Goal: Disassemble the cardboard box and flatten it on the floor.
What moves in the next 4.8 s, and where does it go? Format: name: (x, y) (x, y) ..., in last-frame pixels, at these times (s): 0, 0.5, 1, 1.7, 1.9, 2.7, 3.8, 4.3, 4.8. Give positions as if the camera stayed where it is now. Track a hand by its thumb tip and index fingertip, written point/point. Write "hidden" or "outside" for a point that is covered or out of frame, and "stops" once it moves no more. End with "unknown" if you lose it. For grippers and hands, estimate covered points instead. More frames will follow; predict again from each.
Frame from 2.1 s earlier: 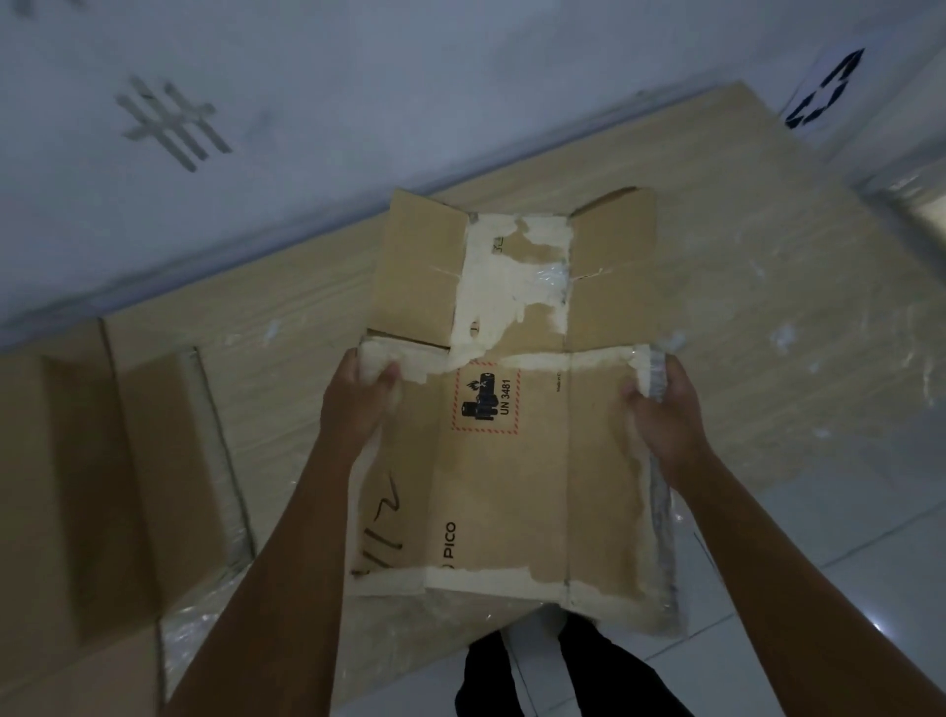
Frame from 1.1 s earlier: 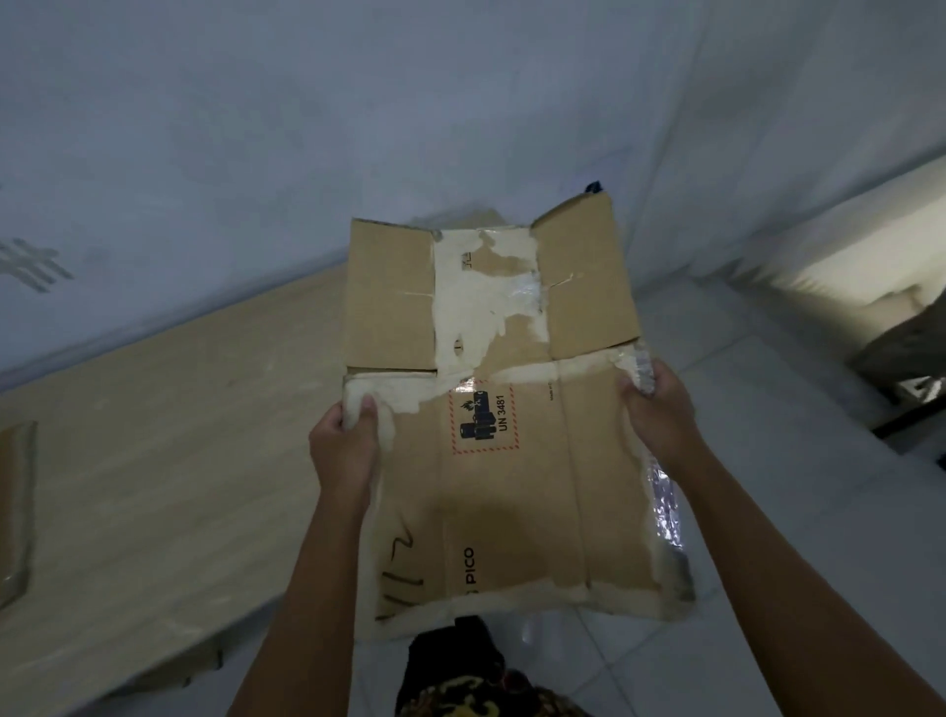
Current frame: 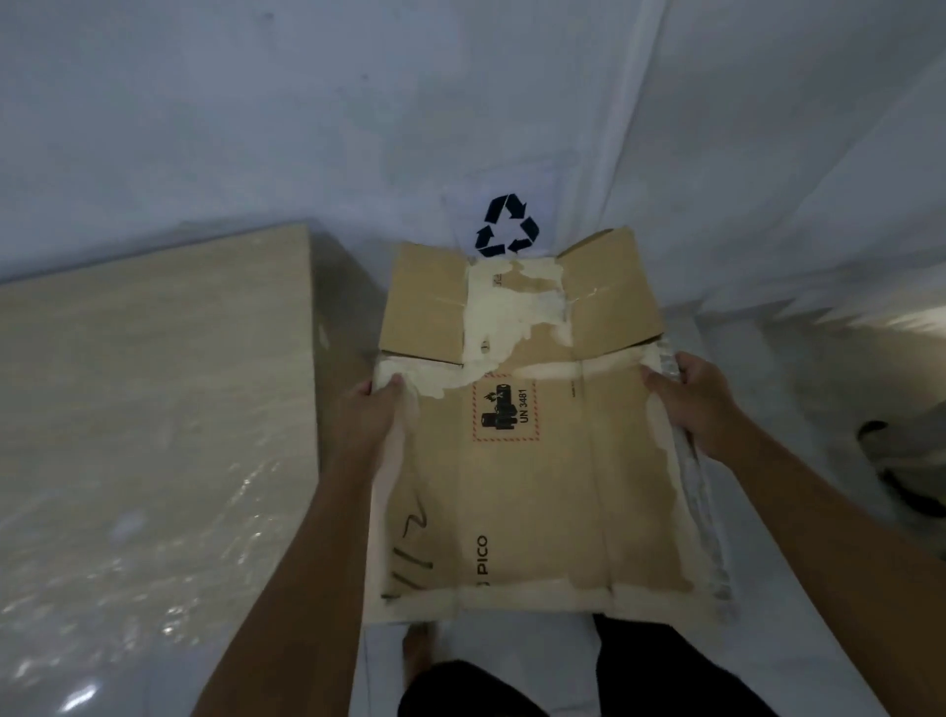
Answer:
left hand: (401, 373)/(404, 392) (452, 430)/(442, 446) (452, 423)/(456, 431) (489, 445)/(477, 425) (486, 460)/(470, 438) outside outside outside outside
right hand: (641, 368)/(648, 380) (587, 399)/(597, 408) (565, 395)/(571, 396) (557, 430)/(562, 413) (552, 443)/(550, 422) outside outside outside outside

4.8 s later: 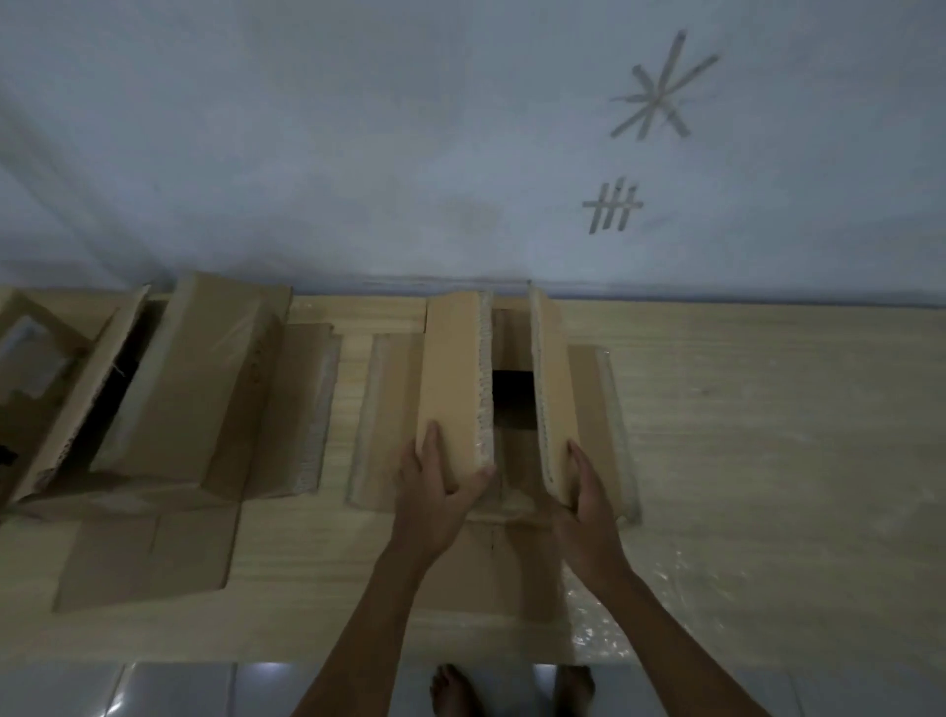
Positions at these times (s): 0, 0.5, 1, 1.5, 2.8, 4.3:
plain brown cardboard box with clear tape: (500, 414) (539, 418) (535, 414) (529, 411) (496, 443) (628, 494)
left hand: (491, 467)/(429, 420) (476, 449)/(468, 435) (392, 452)/(362, 417) (573, 465)/(549, 417) (408, 427)/(374, 392) (572, 482)/(548, 458)
right hand: (535, 494)/(570, 443) (641, 480)/(654, 483) (640, 461)/(695, 441) (539, 372)/(538, 317) (637, 399)/(692, 411) (710, 510)/(713, 506)

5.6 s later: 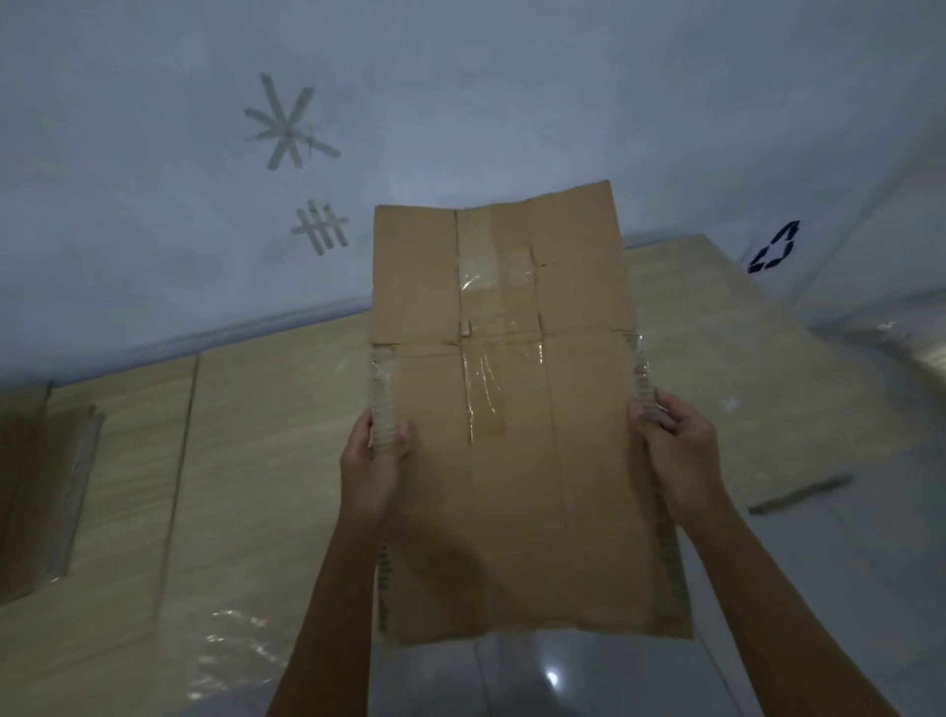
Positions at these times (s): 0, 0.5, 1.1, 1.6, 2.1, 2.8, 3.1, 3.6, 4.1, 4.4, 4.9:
plain brown cardboard box with clear tape: (517, 421) (824, 372) outside outside (794, 403) (796, 391) (796, 391) (796, 391) hidden hidden hidden
left hand: (410, 424)/(398, 409) (683, 345)/(664, 334) (854, 261)/(847, 261) (840, 321)/(851, 322) (734, 425)/(734, 431) (750, 424)/(731, 414) (828, 391)/(802, 379) (941, 397)/(896, 378) (781, 651)/(715, 637) outside outside
right hand: (631, 407)/(633, 387) (918, 351)/(908, 342) outside outside/(945, 294) (810, 392)/(807, 395) (800, 403)/(799, 397) (868, 371)/(854, 362) outside/(924, 358) (813, 520)/(739, 484) (466, 560)/(417, 517) outside

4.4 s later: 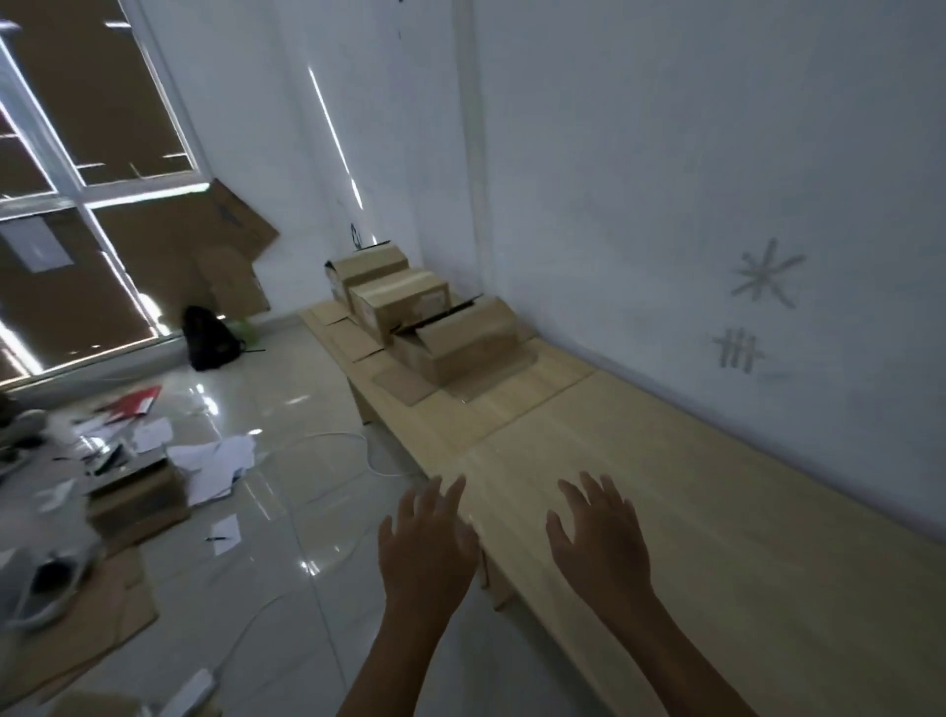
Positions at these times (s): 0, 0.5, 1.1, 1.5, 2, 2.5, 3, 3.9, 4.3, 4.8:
left hand: (472, 527)/(460, 479) (388, 376)/(385, 355) (413, 310)/(419, 302) (442, 314)/(441, 313) (443, 310)/(445, 307) (416, 308)/(423, 298) (437, 332)/(451, 332) (397, 310)/(394, 310) (410, 307)/(411, 299) (422, 298)/(427, 285)
right hand: (552, 512)/(560, 481) (434, 381)/(447, 374) (429, 312)/(442, 316) (438, 323)/(469, 320) (449, 310)/(467, 316) (486, 360)/(495, 370) (464, 317)/(486, 303) (503, 297)/(501, 296) (506, 308)/(502, 310) (478, 302)/(494, 335)

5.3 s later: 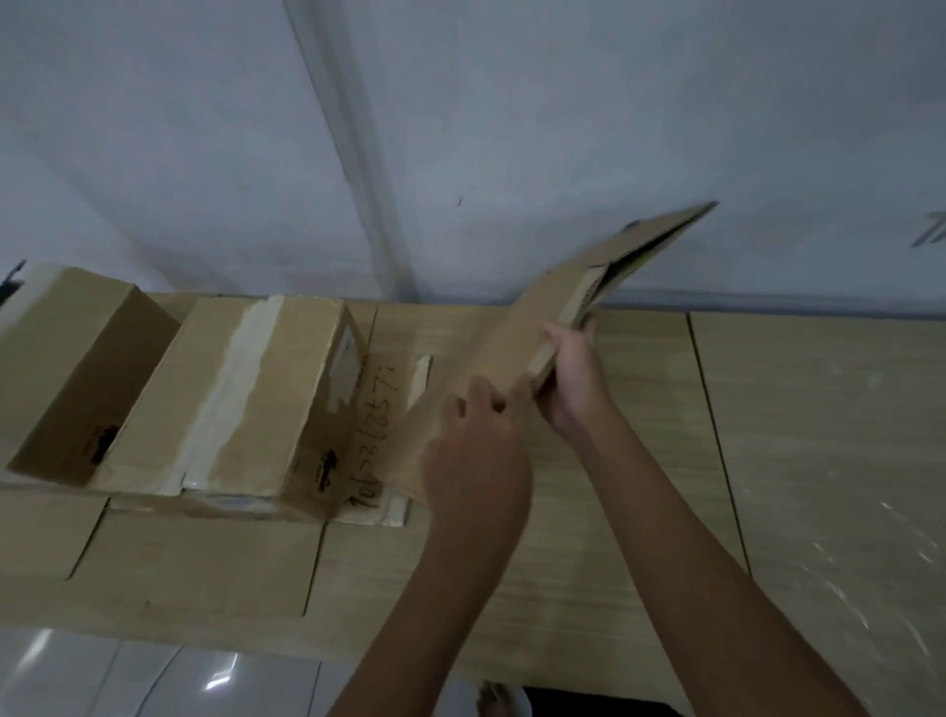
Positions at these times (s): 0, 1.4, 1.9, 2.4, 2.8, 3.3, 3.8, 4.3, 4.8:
cardboard box with yellow printed interior: (517, 347) (589, 480) (651, 471) outside outside outside outside outside outside
left hand: (507, 429)/(524, 378) (505, 432)/(494, 421) (537, 435)/(533, 427) outside outside outside outside outside outside
right hand: (533, 330)/(561, 303) (684, 465)/(680, 457) (794, 469)/(792, 455) outside outside outside outside outside outside

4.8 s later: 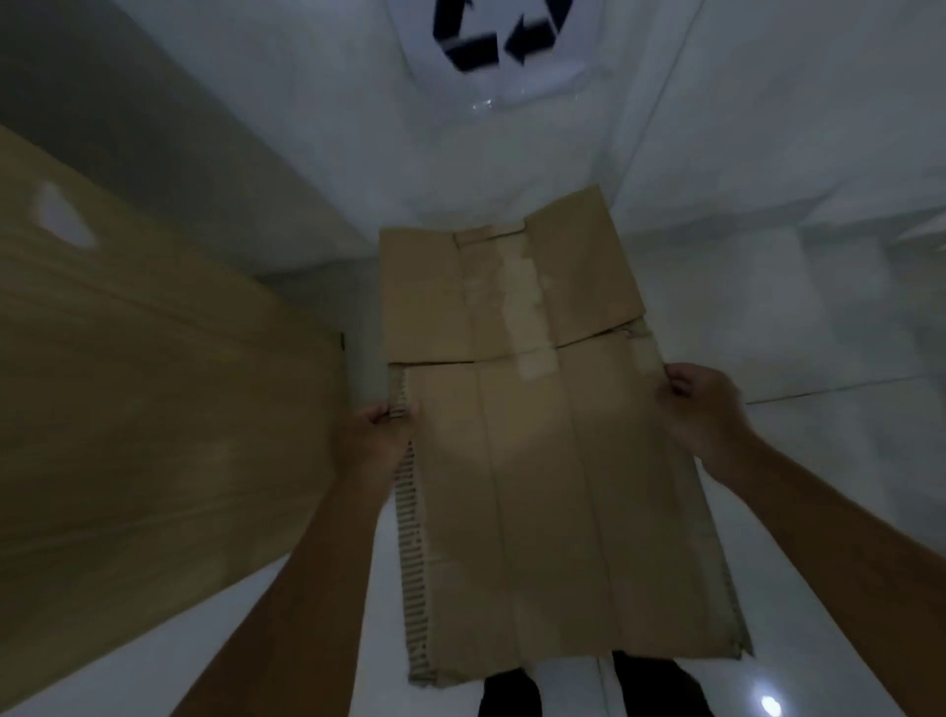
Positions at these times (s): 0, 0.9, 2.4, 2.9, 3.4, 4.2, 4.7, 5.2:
cardboard box with yellow printed interior: (540, 444) (529, 384) hidden hidden hidden hidden hidden hidden
left hand: (420, 403)/(415, 416) (476, 398)/(445, 368) unknown
right hand: (656, 384)/(642, 386) (598, 371)/(618, 369) unknown

